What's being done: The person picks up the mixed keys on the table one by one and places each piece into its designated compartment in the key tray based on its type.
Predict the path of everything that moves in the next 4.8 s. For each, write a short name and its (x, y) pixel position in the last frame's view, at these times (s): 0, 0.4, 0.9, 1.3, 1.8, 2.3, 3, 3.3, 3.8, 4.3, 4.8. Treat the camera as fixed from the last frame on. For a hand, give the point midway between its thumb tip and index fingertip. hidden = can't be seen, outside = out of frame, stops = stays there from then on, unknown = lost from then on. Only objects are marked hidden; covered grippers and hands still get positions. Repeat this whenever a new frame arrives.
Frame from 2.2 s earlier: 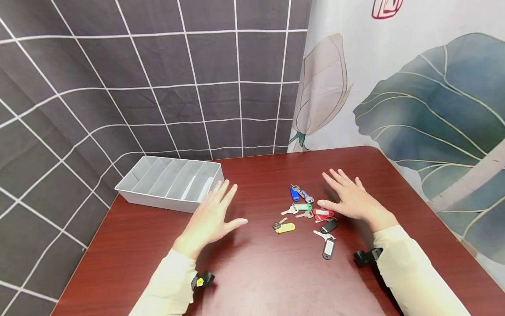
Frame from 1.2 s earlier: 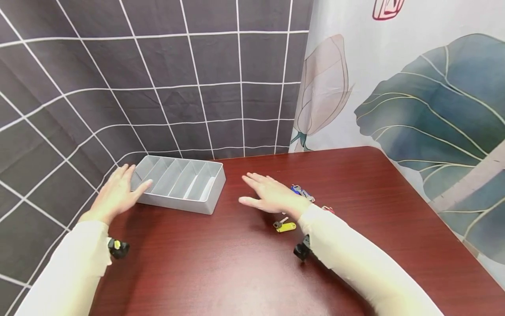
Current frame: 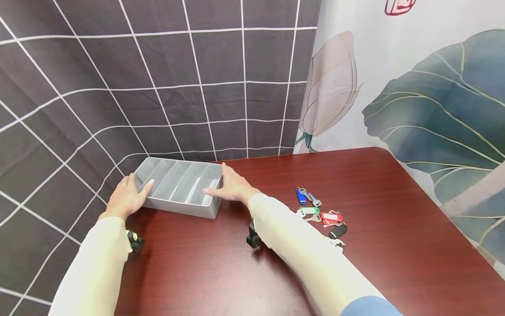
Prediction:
gray divided key tray: (175, 186) (177, 186) (181, 189) (186, 193) (195, 199) (203, 204) (207, 206) (207, 206) (215, 209) (223, 206) (230, 203)
right hand: (216, 176) (217, 177) (220, 182) (226, 184) (237, 186) (243, 180) (243, 184) (242, 184) unknown

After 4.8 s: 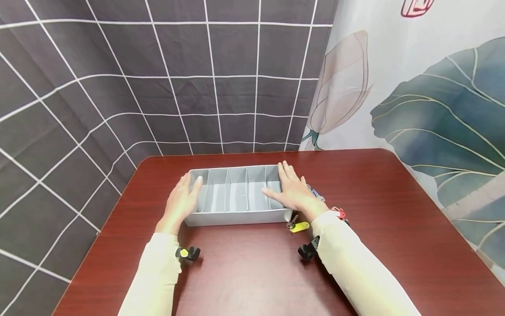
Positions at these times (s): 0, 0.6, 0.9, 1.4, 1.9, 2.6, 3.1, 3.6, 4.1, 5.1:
key with yellow tag: (298, 226) (298, 226) (298, 226) (298, 226) (298, 226) (298, 226) (305, 223) (306, 224) (309, 226) (312, 224)
right hand: (274, 175) (285, 171) (307, 173) (324, 190) (321, 199) (310, 216) (306, 226) (307, 228) (313, 232) (314, 225)

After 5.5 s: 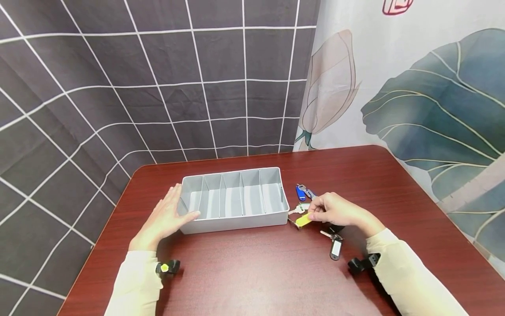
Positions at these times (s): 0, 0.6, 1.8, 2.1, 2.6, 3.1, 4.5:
key with yellow tag: (301, 221) (304, 213) (304, 191) (302, 187) (288, 186) (281, 194) (277, 203)
right hand: (314, 220) (317, 208) (315, 189) (314, 182) (302, 180) (294, 187) (287, 199)

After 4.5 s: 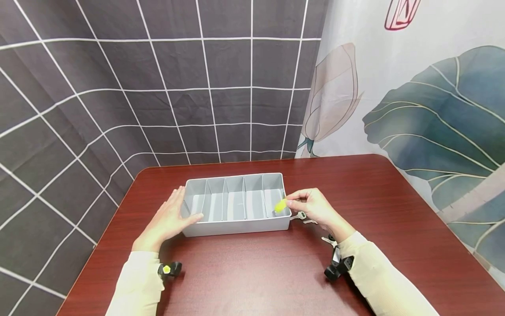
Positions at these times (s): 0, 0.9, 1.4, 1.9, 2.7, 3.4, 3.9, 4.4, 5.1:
right hand: (289, 204) (296, 194) (306, 189) (331, 196) (343, 215) (339, 221) stops

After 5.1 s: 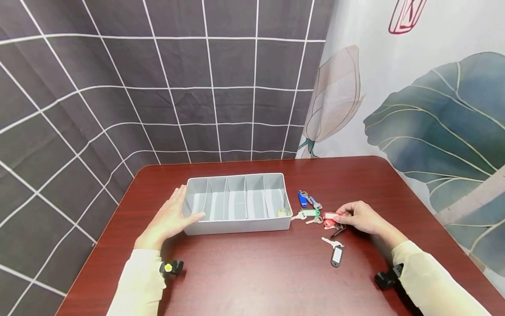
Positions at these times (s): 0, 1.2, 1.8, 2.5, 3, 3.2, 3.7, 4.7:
key with red labeled tag: (331, 216) (332, 210) (330, 199) (315, 187) (304, 181) (299, 180) (283, 181) (262, 187)
right hand: (340, 220) (345, 212) (342, 202) (327, 190) (315, 184) (310, 183) (294, 182) (272, 188)

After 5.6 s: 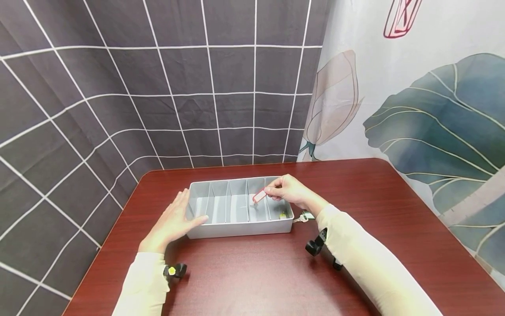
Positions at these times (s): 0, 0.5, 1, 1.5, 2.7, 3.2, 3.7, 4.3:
key with red labeled tag: (258, 198) (257, 199) (257, 198) (260, 212) stops
right hand: (268, 195) (267, 195) (266, 194) (265, 193) (307, 191) (335, 197) (354, 205) (350, 209)

